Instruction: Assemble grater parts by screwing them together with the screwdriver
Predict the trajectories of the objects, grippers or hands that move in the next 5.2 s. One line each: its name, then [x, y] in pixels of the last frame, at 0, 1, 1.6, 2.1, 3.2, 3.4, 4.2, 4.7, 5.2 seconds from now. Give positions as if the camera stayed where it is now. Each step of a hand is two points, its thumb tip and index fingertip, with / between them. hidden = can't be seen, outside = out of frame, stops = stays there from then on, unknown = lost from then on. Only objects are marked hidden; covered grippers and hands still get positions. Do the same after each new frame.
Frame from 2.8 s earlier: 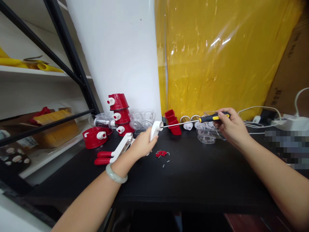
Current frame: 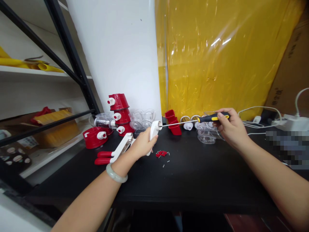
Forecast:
black and yellow screwdriver: [201, 120] [200, 120] [200, 119] [200, 119] [199, 121] [198, 121] [196, 123] [194, 125] [192, 132]
white crank arm with red grip: [153, 134] [153, 134] [153, 134] [153, 134] [152, 133] [152, 133] [150, 131] stops
left hand: [157, 136]/[154, 136] [157, 137]/[155, 136] [157, 137]/[155, 137] [156, 136]/[155, 136] [156, 136]/[153, 135] [156, 135]/[153, 135] [155, 133]/[153, 133] [154, 131]/[151, 130] [154, 130]/[151, 130]
right hand: [217, 114]/[218, 113] [217, 114]/[218, 113] [217, 114]/[217, 113] [215, 115]/[218, 113] [213, 117]/[216, 109] [220, 114]/[213, 114] [211, 119]/[212, 116] [206, 121]/[205, 122] [200, 138]/[194, 131]

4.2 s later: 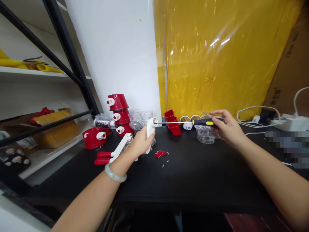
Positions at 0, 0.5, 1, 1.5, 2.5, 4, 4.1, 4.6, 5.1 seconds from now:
black and yellow screwdriver: [196, 122] [193, 125] [191, 132] [191, 132] [199, 136] [190, 142] [190, 142] [194, 146] [194, 146]
white crank arm with red grip: [150, 131] [148, 130] [148, 130] [148, 130] [152, 136] [154, 133] [154, 133] [150, 136] [142, 138]
flat white crank cover: hidden hidden hidden hidden hidden hidden hidden [151, 139] [145, 149]
left hand: [155, 133]/[152, 133] [154, 131]/[151, 130] [154, 130]/[151, 130] [154, 130]/[151, 129] [152, 140]/[155, 130] [155, 131]/[154, 136] [155, 131]/[154, 137] [155, 125]/[155, 132] [147, 142]/[147, 134]
right hand: [210, 118]/[211, 116] [205, 121]/[204, 122] [200, 138]/[193, 131] [199, 138]/[193, 133] [209, 139]/[203, 136] [199, 148]/[195, 143] [199, 149]/[195, 144] [186, 135]/[185, 133] [149, 127]/[152, 139]

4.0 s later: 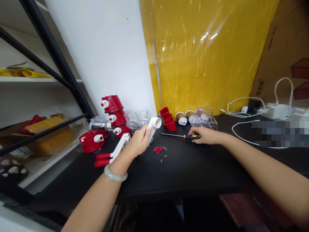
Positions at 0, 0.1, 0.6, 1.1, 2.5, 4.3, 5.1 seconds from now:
white crank arm with red grip: [151, 131] [151, 131] [146, 134] [138, 137] [134, 144] [104, 152] [147, 147]
flat white crank cover: hidden hidden [148, 137] [142, 147] [190, 146] hidden hidden
left hand: [151, 129]/[151, 134] [151, 129]/[150, 135] [150, 123]/[151, 131] [143, 140]/[143, 133] [147, 152]/[142, 140] [115, 147]/[110, 144] [158, 152]/[161, 134]
right hand: [193, 141]/[190, 137] [194, 142]/[190, 138] [180, 130]/[180, 129] [144, 126]/[148, 137] [205, 142]/[204, 153] unknown

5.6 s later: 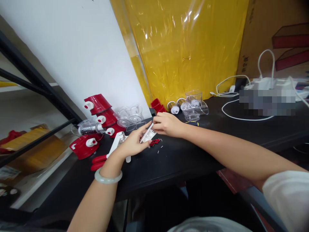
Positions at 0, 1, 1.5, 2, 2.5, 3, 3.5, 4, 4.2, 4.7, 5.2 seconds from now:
left hand: [151, 142]/[152, 122] [151, 141]/[150, 118] [151, 140]/[150, 119] [151, 143]/[153, 122] [150, 142]/[151, 122] [149, 141]/[150, 121] [151, 143]/[153, 122] [151, 145]/[155, 124] [152, 145]/[156, 124] [152, 145]/[156, 124] [150, 147]/[157, 127]
right hand: [153, 131]/[155, 130] [154, 131]/[156, 132] [154, 131]/[154, 131] [154, 133]/[155, 133] [155, 134]/[155, 136] [160, 140]/[157, 141] [155, 131]/[152, 123] [155, 133]/[154, 125] [156, 133]/[154, 126] [157, 132]/[153, 127] [156, 134]/[154, 130]

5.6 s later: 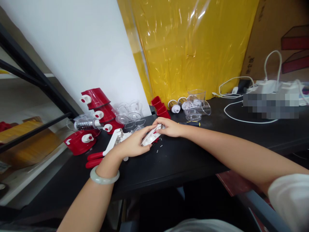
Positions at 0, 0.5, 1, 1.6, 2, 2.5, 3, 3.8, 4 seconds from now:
white crank arm with red grip: [151, 136] [151, 136] [151, 137] [147, 128] [101, 130] [106, 137] [109, 139] [110, 143] [110, 143]
left hand: [149, 146]/[157, 126] [149, 146]/[157, 126] [149, 146]/[158, 126] [145, 139]/[151, 119] [102, 132]/[104, 124] [110, 135]/[110, 128] [116, 137]/[112, 129] [119, 138]/[116, 132] [119, 138]/[117, 134]
right hand: [157, 132]/[154, 129] [156, 134]/[154, 129] [157, 134]/[155, 130] [156, 119]/[155, 109] [155, 121]/[154, 115] [155, 124]/[153, 120] stops

